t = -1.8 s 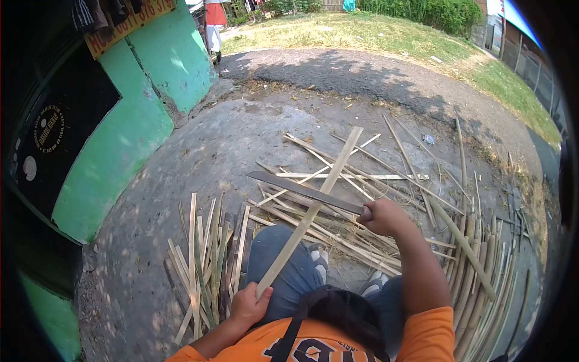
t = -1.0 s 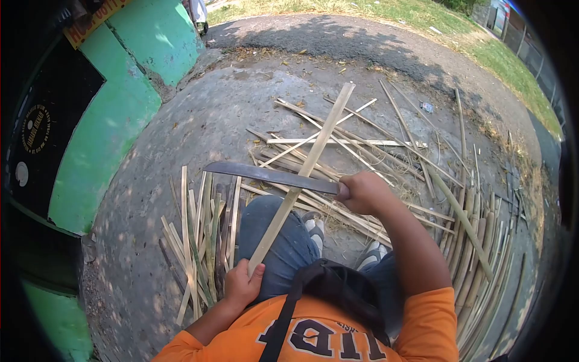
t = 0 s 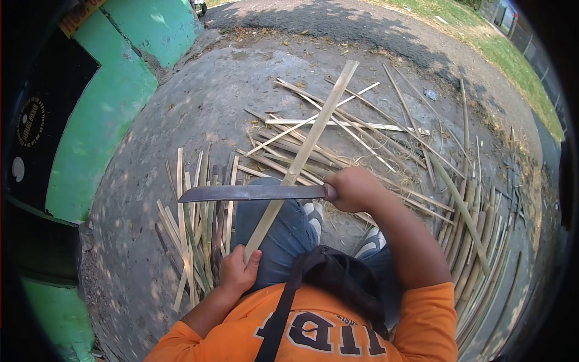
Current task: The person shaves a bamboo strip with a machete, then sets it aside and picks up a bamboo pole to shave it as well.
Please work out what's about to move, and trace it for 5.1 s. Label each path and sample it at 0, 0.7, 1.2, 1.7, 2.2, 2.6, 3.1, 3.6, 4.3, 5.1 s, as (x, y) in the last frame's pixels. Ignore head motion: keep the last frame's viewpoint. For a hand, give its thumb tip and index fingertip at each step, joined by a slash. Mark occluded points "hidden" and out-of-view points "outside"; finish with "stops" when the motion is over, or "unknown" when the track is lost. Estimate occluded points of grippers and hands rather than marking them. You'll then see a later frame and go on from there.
machete: (262, 192) (277, 153) (287, 148) (295, 137) (279, 153) (277, 158) (313, 102) (294, 138) (274, 201) (272, 188)
flat pale bamboo strip: (301, 159) (297, 153) (300, 161) (302, 163) (304, 158) (307, 150) (305, 147) (297, 145) (295, 156) (290, 142)
left hand: (260, 252)/(248, 257) (259, 251)/(248, 258) (259, 251)/(247, 258) (259, 252)/(248, 259) (258, 254)/(248, 259) (257, 254)/(248, 259) (255, 254)/(247, 259) (255, 254)/(248, 259) (261, 255)/(249, 258) (250, 242)/(243, 237)
right hand: (335, 196)/(334, 191) (345, 177)/(345, 174) (352, 169)/(351, 169) (355, 170)/(357, 167) (353, 170)/(355, 168) (353, 171)/(355, 169) (358, 157)/(370, 158) (359, 166)/(365, 162) (345, 198)/(345, 192) (345, 190)/(347, 184)

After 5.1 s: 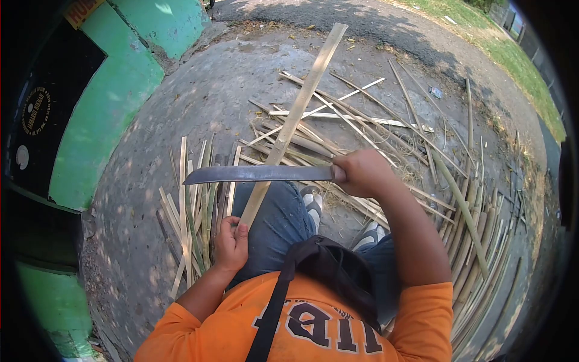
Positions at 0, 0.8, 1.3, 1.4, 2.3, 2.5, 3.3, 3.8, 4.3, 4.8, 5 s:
machete: (269, 173) (301, 119) (264, 175) (269, 168) (277, 149) (267, 177) (293, 132) (269, 178) (292, 129) (309, 118) (298, 121)
flat pale bamboo strip: (289, 129) (294, 137) (298, 136) stops
right hand: (341, 178)/(344, 172) (353, 159)/(362, 156) (338, 177)/(339, 174) (342, 173)/(342, 171) (343, 171)/(347, 167) (339, 176)/(339, 172) (353, 162)/(356, 161) (338, 180)/(341, 176) (351, 163)/(357, 162) (356, 162)/(364, 161) (351, 163)/(358, 160)

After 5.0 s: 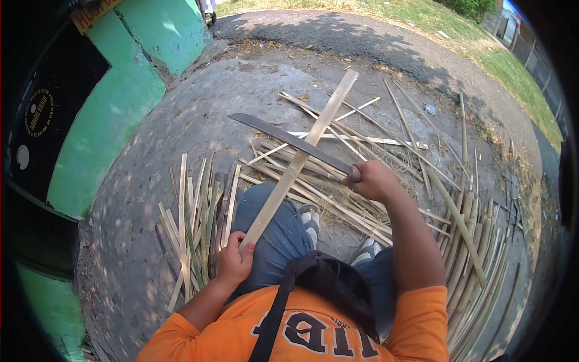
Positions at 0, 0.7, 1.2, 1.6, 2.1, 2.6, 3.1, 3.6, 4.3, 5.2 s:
machete: (298, 143) (298, 142) (289, 160) (269, 184) (301, 146) (281, 181) (289, 154) (299, 145) (300, 151) (298, 153)
right hand: (347, 182)/(354, 179) (349, 179)/(353, 179) (345, 187)/(353, 183) (334, 195)/(338, 191) (349, 179)/(357, 176) (345, 190)/(347, 187) (343, 184)/(349, 179) (350, 182)/(357, 178) stops

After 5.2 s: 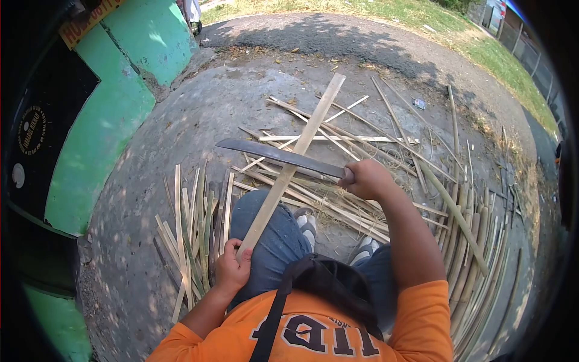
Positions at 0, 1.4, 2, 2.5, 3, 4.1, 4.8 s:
machete: (289, 157) (285, 156) (272, 189) (269, 194) (282, 166) (279, 178) (277, 177)
right hand: (342, 184)/(349, 179) (343, 183)/(348, 178) (335, 196)/(336, 193) (333, 199)/(332, 194) (342, 187)/(343, 183) (341, 193)/(342, 187) (340, 192)/(340, 186)

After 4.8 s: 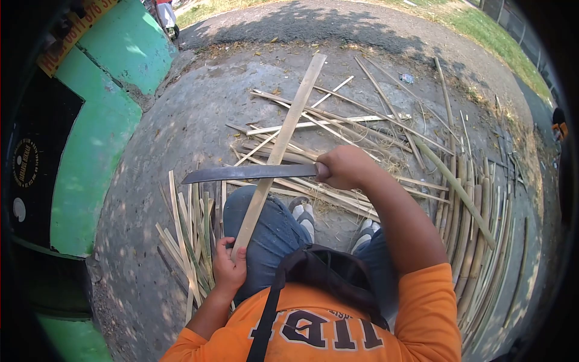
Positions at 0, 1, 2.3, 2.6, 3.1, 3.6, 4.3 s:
machete: (260, 171) (246, 199) (242, 217) (276, 130) (244, 198) (263, 141) (260, 147)
right hand: (327, 178)/(326, 172) (312, 191)/(311, 186) (304, 199)/(306, 191) (329, 167)/(336, 163) (309, 191)/(309, 186) (324, 170)/(325, 166) (319, 174)/(323, 169)

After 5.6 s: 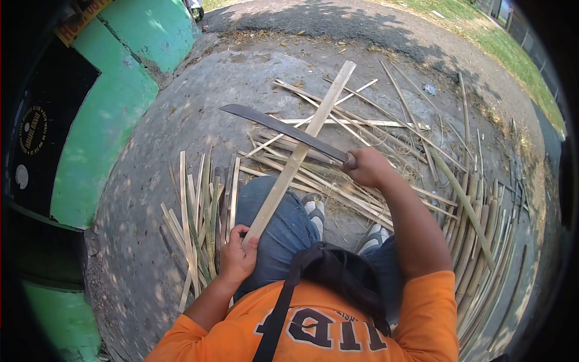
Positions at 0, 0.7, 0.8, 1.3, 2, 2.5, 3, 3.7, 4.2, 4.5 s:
machete: (292, 132) (292, 137) (281, 147) (319, 110) (353, 28) (407, 36) (383, 91) (375, 85) (347, 98) (347, 105)
flat pale bamboo strip: (299, 154) (302, 150) (302, 150) (303, 154) (307, 144) (317, 153) (337, 164) (301, 154) (313, 156) (335, 180)
left hand: (257, 237)/(244, 228) (256, 238)/(244, 227) (256, 239)/(245, 228) (255, 243)/(244, 233) (252, 248)/(241, 238) (253, 249)/(244, 242) (267, 263)/(259, 253) (262, 262)/(256, 250) (263, 264)/(257, 259) (265, 272)/(252, 274)
right hand: (343, 168)/(349, 165) (342, 174)/(349, 169) (337, 183)/(344, 176) (357, 160)/(366, 158) (365, 125)/(378, 132) (389, 127)/(395, 135) (392, 163)/(400, 169) (390, 161)/(400, 165) (387, 158)/(395, 158) (391, 165)/(402, 166)

